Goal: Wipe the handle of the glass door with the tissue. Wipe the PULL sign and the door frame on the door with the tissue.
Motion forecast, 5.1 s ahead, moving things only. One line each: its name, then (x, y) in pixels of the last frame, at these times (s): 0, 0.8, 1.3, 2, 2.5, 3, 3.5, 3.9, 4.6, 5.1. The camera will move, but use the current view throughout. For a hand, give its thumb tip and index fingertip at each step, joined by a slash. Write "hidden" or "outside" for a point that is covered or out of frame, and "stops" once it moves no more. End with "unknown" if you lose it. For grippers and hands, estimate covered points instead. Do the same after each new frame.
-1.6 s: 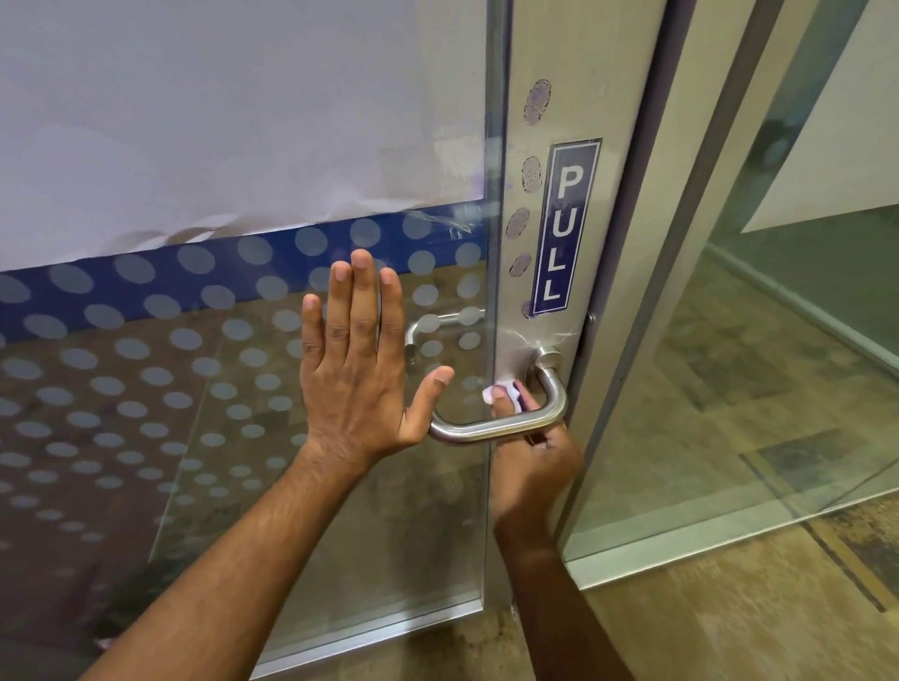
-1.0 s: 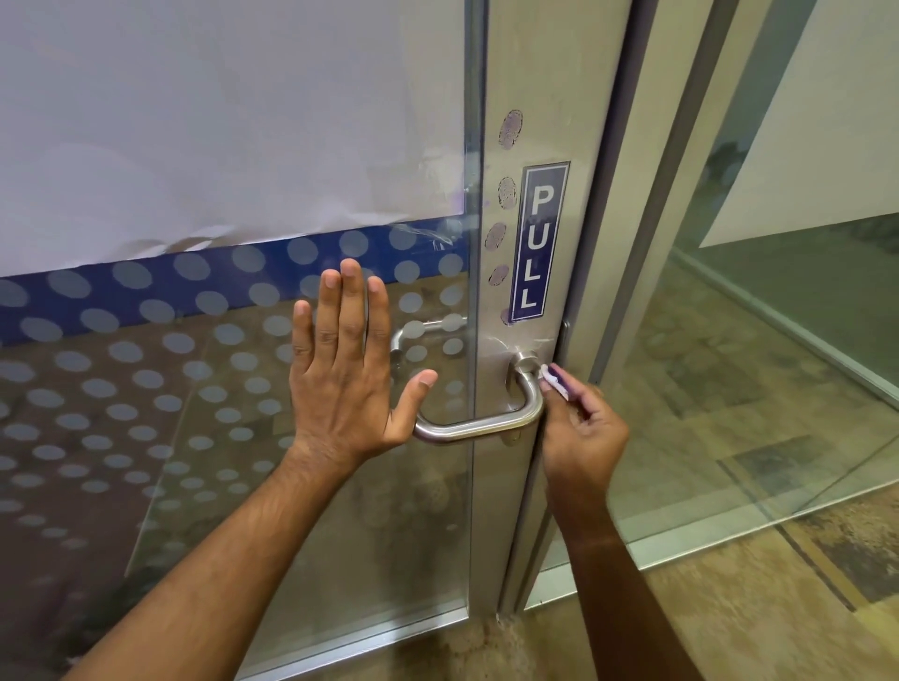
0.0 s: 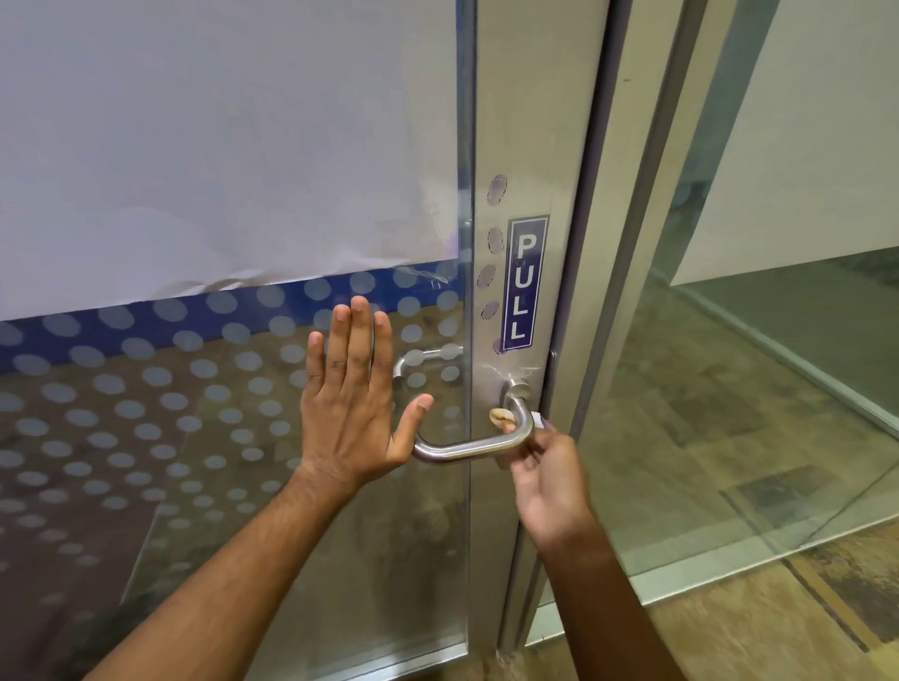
stained white tissue: (517, 420) (548, 253) (508, 176) (483, 197) (549, 215) (528, 253) (512, 294) (521, 292) (558, 156) (502, 204)
left hand: (426, 383)/(373, 302) (441, 301)/(371, 196) (423, 285)/(356, 189) stops
right hand: (521, 430)/(520, 412) (554, 270)/(560, 233) (536, 195)/(532, 161) (524, 207)/(495, 179) (558, 212)/(538, 186) (531, 215)/(529, 220) (512, 260)/(514, 260) (530, 251)/(531, 242) (577, 179)/(598, 137) (523, 249)/(511, 183)

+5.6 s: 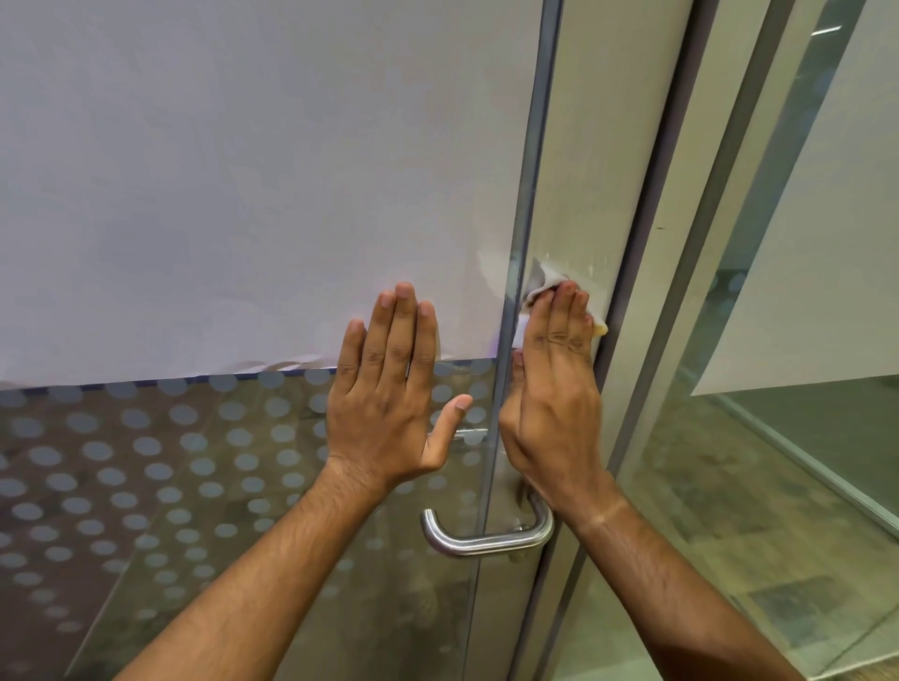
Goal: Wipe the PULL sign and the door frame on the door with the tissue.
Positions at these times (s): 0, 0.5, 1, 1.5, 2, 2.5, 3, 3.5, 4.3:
stained white tissue: (548, 295) (545, 330) (537, 365) (533, 381) (537, 354) (551, 302) (537, 322) (551, 334) (569, 409)
right hand: (530, 358)/(561, 289) (481, 390)/(542, 323) (481, 427)/(526, 359) (474, 440)/(524, 373) (475, 423)/(528, 354) (489, 362)/(547, 296) (479, 385)/(537, 321) (497, 394)/(543, 329) (606, 418)/(622, 378)

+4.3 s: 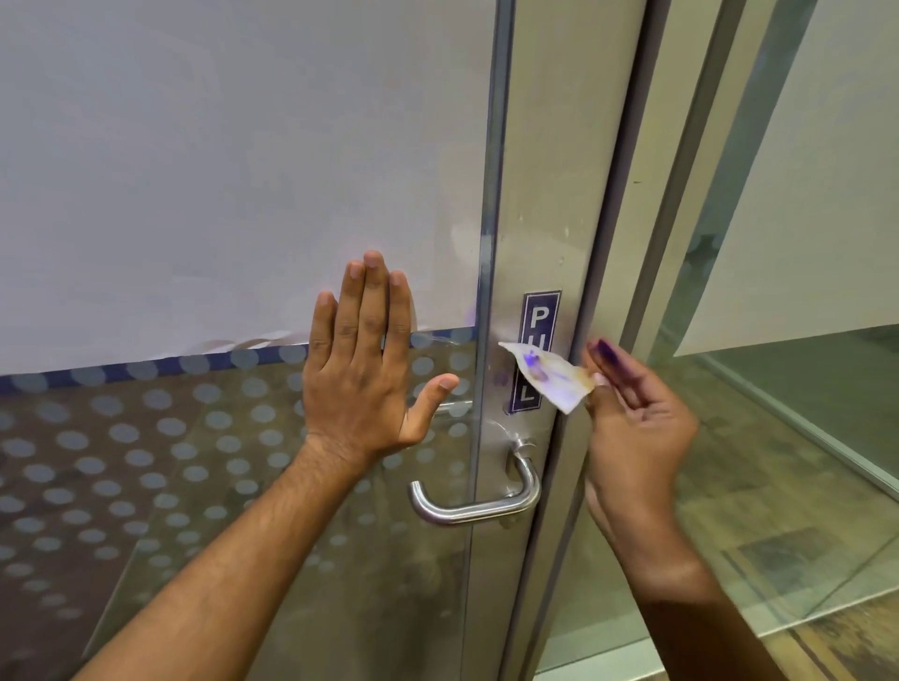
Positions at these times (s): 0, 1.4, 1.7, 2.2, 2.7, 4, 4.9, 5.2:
stained white tissue: (551, 375) (506, 364) (503, 362) (502, 371) (497, 374) (495, 374) (526, 374) (510, 419)
right hand: (588, 382)/(602, 341) (492, 415)/(511, 363) (453, 435)/(501, 363) (513, 406)/(510, 375) (515, 390)/(505, 356) (451, 437)/(496, 366) (455, 415)/(527, 366) (458, 477)/(508, 408)

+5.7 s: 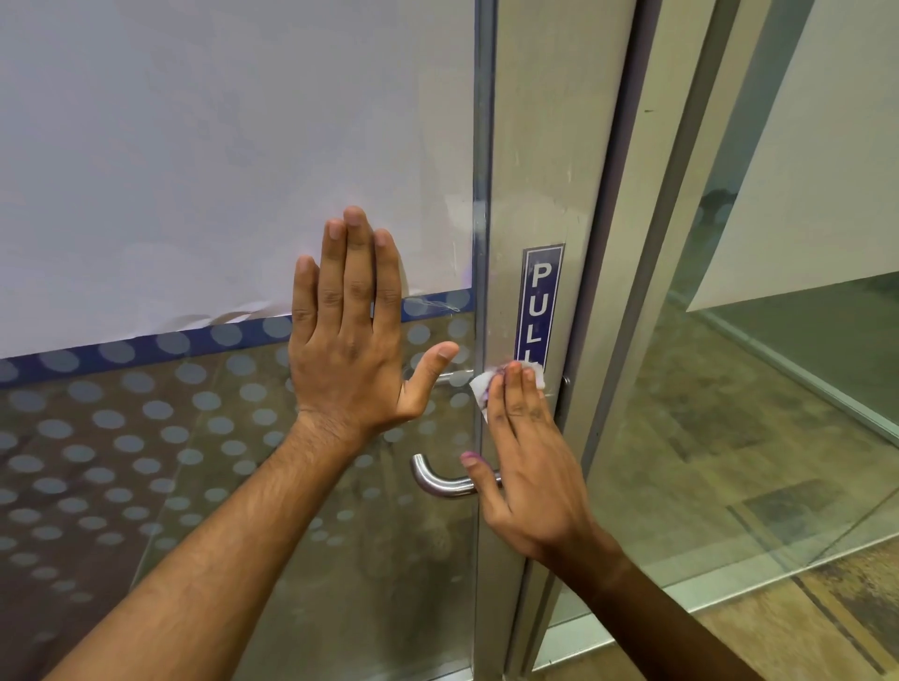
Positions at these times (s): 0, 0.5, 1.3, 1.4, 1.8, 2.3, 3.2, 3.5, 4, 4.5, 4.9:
stained white tissue: (500, 383) (499, 360) (517, 291) (512, 336) (515, 287) (510, 282) (536, 375) (500, 394) (493, 396) (501, 412) (491, 396)
left hand: (449, 320)/(367, 222) (447, 319)/(365, 220) (440, 313)/(366, 224) (440, 312)/(366, 222) (440, 314)/(365, 224) (439, 315)/(368, 223) (426, 336)/(368, 238) (425, 340)/(369, 245) stops
right hand: (464, 445)/(502, 370) (468, 423)/(502, 347) (475, 357)/(515, 285) (479, 398)/(513, 328) (476, 358)/(516, 288) (500, 339)/(512, 272) (542, 412)/(550, 358) (526, 450)/(511, 386) (536, 414)/(504, 381) (544, 423)/(507, 390) (533, 420)/(503, 379)

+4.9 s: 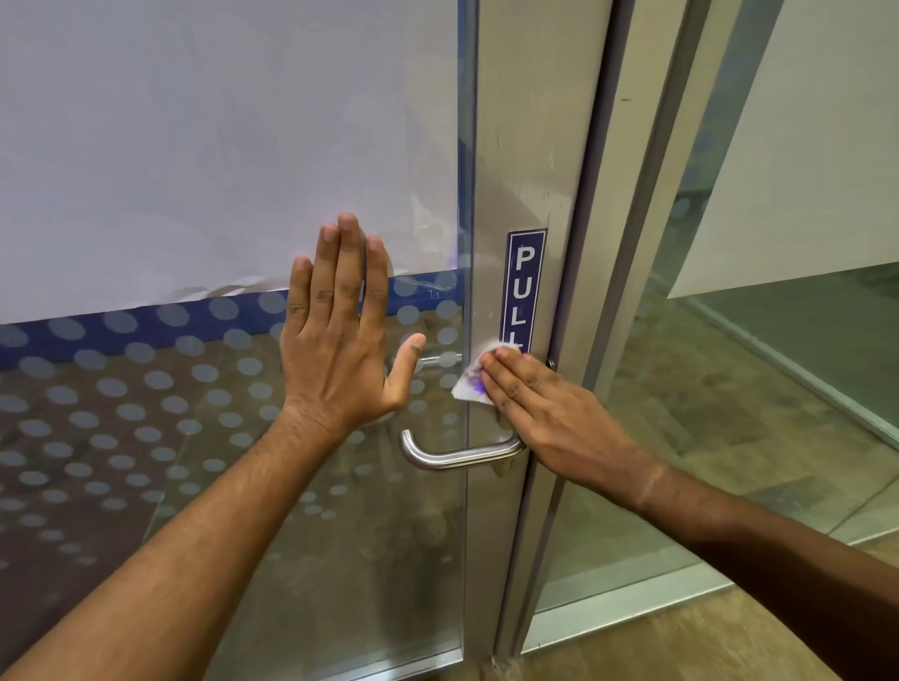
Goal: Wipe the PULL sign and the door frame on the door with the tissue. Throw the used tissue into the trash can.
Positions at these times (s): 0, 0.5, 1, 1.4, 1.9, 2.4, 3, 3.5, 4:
stained white tissue: (478, 376) (479, 371) (540, 362) (549, 363) (392, 432) (71, 616) outside outside outside
left hand: (417, 318)/(356, 226) (418, 317)/(357, 225) (415, 326)/(360, 230) (399, 358)/(339, 263) (287, 456)/(195, 366) outside outside outside outside
right hand: (517, 399)/(489, 360) (518, 390)/(489, 356) (594, 360)/(566, 320) (594, 339)/(578, 302) (443, 410)/(395, 385) (134, 605)/(98, 589) outside outside outside

